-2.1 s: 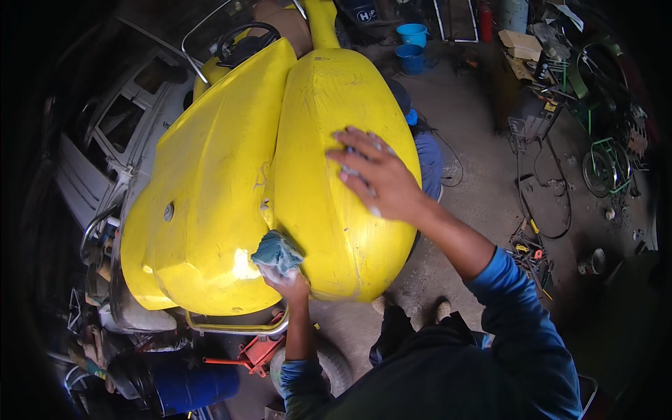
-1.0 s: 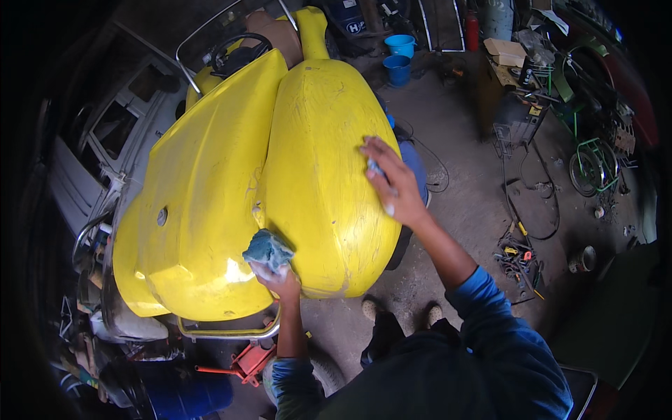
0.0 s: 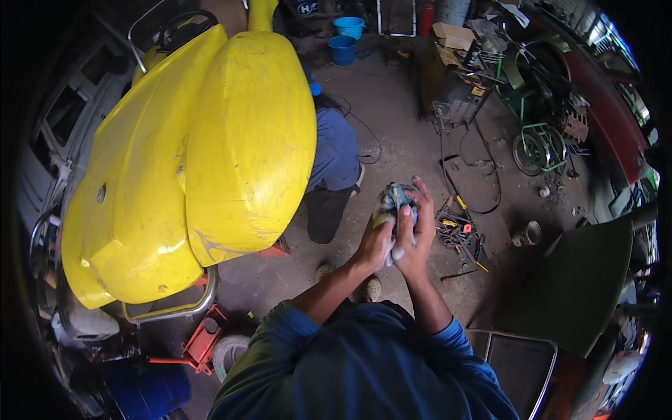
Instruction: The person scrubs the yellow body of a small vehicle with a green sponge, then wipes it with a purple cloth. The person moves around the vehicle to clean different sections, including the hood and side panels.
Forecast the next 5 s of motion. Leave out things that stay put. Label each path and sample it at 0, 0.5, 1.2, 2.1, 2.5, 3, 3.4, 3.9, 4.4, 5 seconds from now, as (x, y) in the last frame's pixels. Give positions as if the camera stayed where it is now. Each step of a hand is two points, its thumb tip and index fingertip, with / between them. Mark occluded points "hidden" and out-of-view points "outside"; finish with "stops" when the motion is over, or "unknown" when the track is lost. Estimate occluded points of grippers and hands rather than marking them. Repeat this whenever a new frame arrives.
green scrubbing sponge: (395, 205) (405, 242) (420, 238) (399, 222) (408, 228) (411, 200) (399, 223) (430, 232) (447, 247) (434, 235)
small sudsy bluish-white soap bar: (383, 192) (436, 207) hidden hidden hidden hidden hidden (410, 203) (457, 220) (448, 196)
left hand: (392, 220)/(400, 195) (412, 211)/(425, 212) (425, 217)/(437, 216) (402, 206)/(413, 203) (415, 209)/(419, 212) (412, 204)/(418, 204) (405, 204)/(411, 203) (412, 211)/(412, 198) (459, 221)/(460, 204) (453, 207)/(454, 196)
right hand: (403, 210)/(403, 194) (428, 206)/(435, 206) (439, 227)/(447, 212) (418, 207)/(419, 200) (424, 209)/(426, 206) (425, 203)/(426, 196) (415, 205)/(411, 198) (443, 222)/(429, 214) (464, 217)/(460, 202) (462, 194)/(467, 178)

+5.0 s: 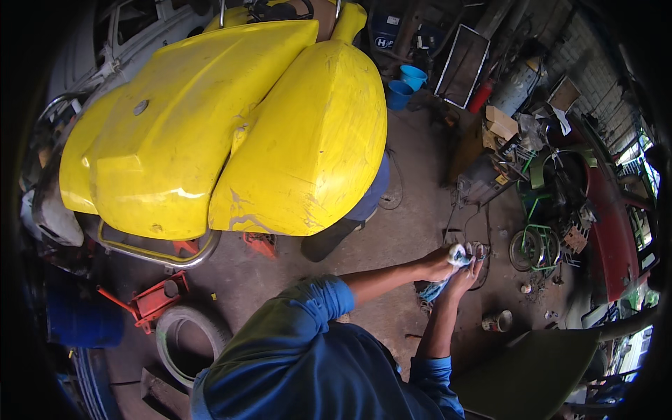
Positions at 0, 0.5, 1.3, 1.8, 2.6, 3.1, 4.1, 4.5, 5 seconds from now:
green scrubbing sponge: (436, 283) (421, 291) (436, 273) (431, 266) (350, 71) (344, 127) (359, 83) (356, 118) (329, 205)
small sudsy bluish-white soap bar: (459, 255) (443, 262) (418, 233) (421, 265) (192, 205) (232, 223) (221, 218) (243, 227) (238, 225)
left hand: (460, 265)/(463, 258) (448, 275)/(449, 259) (410, 228)/(425, 221) (426, 285)/(447, 256) (200, 214)/(194, 192) (240, 219)/(240, 212) (230, 217)/(229, 210) (252, 217)/(251, 215) (249, 217)/(247, 216)
right hand: (472, 257)/(479, 246) (468, 255)/(454, 259) (434, 285)/(445, 269) (433, 263)/(437, 244) (346, 83)/(356, 61) (342, 151)/(346, 114) (357, 100)/(368, 80) (350, 142)/(360, 112) (324, 226)/(328, 194)

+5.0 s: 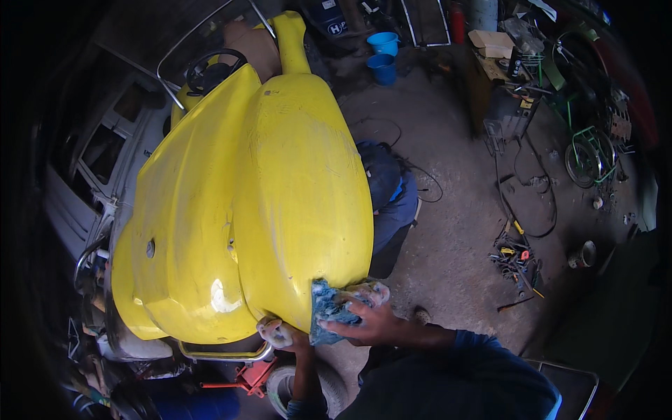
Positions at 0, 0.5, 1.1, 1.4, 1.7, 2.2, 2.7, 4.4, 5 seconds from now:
green scrubbing sponge: (332, 311) (343, 111) (339, 169) (332, 173) (333, 225) (304, 299) (247, 202) (241, 282) (265, 273)
small sudsy bluish-white soap bar: (275, 333) (273, 331) (271, 329) (274, 327) (276, 328) (285, 325) (290, 318) (270, 335) (238, 340)
left hand: (282, 320)/(279, 322) (281, 321)/(277, 324) (279, 317)/(274, 321) (281, 318)/(278, 318) (282, 319)/(280, 320) (294, 318)/(288, 314) (298, 314)/(290, 310) (276, 333)/(267, 331) (246, 333)/(241, 333)
right hand: (340, 323)/(320, 314) (344, 115)/(340, 100) (343, 191)/(348, 156) (337, 196)/(339, 162) (342, 254)/(332, 221) (325, 317)/(283, 313) (264, 208)/(240, 198) (248, 293)/(248, 283) (281, 290)/(260, 275)

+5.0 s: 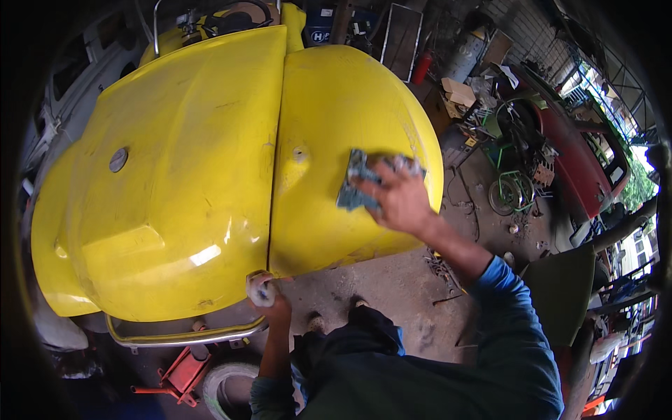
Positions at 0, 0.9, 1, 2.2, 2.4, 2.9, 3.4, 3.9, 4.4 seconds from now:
green scrubbing sponge: (361, 182) (413, 227) (414, 234) (363, 52) (392, 101) (335, 53) (404, 105) (339, 57) (392, 104)
small sudsy bluish-white soap bar: (260, 291) (329, 261) (333, 258) (408, 289) (415, 296) (522, 275) (435, 143) (421, 124) (436, 163)
left hand: (272, 279)/(272, 276) (334, 248)/(333, 246) (337, 246)/(337, 244) (389, 272)/(386, 285) (402, 289)/(401, 302) (516, 272)/(515, 288) (426, 138)/(428, 137) (409, 122)/(413, 113) (424, 158)/(428, 150)
right hand: (372, 203)/(356, 182) (409, 238)/(417, 207) (410, 249)/(419, 220) (366, 60)/(361, 48) (402, 115)/(392, 97) (338, 56)/(333, 50) (400, 113)/(404, 97) (341, 64)/(338, 54) (396, 115)/(397, 102)

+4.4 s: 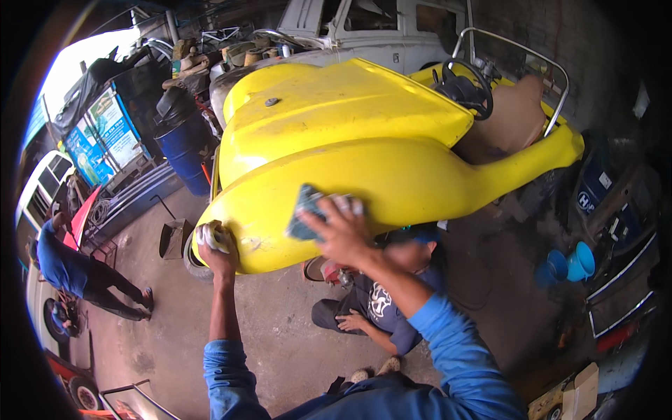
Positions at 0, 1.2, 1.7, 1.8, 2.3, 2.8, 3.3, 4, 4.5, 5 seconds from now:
green scrubbing sponge: (310, 213) (394, 147) (317, 218) (345, 220) (477, 193) (382, 199) (471, 171) (466, 156) (452, 212) (422, 159)
small sudsy bluish-white soap bar: (215, 236) (164, 354) (264, 247) (299, 217) (332, 209) (331, 208) (342, 215) (340, 210) (336, 208) (330, 206)
left hand: (225, 230)/(221, 224) (170, 347)/(167, 343) (269, 238)/(268, 231) (306, 211)/(305, 202) (334, 200)/(333, 195) (337, 203)/(333, 192) (342, 206)/(345, 196) (343, 204)/(345, 194) (342, 206)/(339, 192) (335, 203)/(337, 190)
right hand: (320, 236)/(305, 213) (392, 157)/(399, 139) (326, 239)/(315, 218) (356, 243)/(344, 221) (469, 194)/(476, 187) (393, 215)/(386, 198) (467, 175)/(470, 169) (464, 162)/(466, 156) (443, 210)/(456, 210) (424, 174)/(427, 155)

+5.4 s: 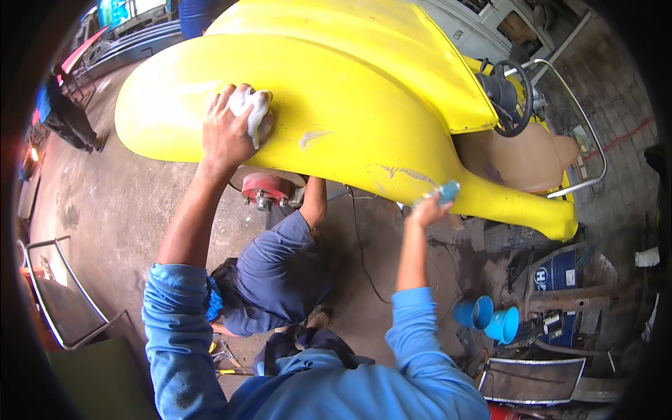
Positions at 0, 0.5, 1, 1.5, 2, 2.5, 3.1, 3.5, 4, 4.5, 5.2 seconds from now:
green scrubbing sponge: (445, 193) (394, 128) (450, 181) (431, 139) (442, 145) (315, 43) (452, 156) (345, 62) (369, 66) (321, 63) (428, 99)
small sudsy bluish-white soap bar: (253, 111) (232, 106) (213, 106) (266, 85) (226, 94) (226, 118) (307, 209) (316, 202) (347, 188) (345, 190) (342, 205)
left hand: (263, 113)/(264, 96) (245, 107)/(248, 89) (222, 104)/(222, 90) (273, 86)/(276, 72) (231, 95)/(237, 78) (235, 114)/(234, 100) (317, 193)/(319, 198) (327, 184)/(330, 189) (344, 177)/(351, 176) (346, 189)/(356, 179) (348, 199)/(354, 195)
right hand: (436, 190)/(448, 189) (381, 148)/(400, 126) (441, 181)/(453, 180) (425, 153)/(437, 140) (441, 151)/(448, 140) (327, 56)/(315, 40) (448, 171)/(451, 152) (352, 81)/(340, 53) (376, 76)/(358, 63) (331, 71)/(318, 65) (429, 102)/(414, 90)

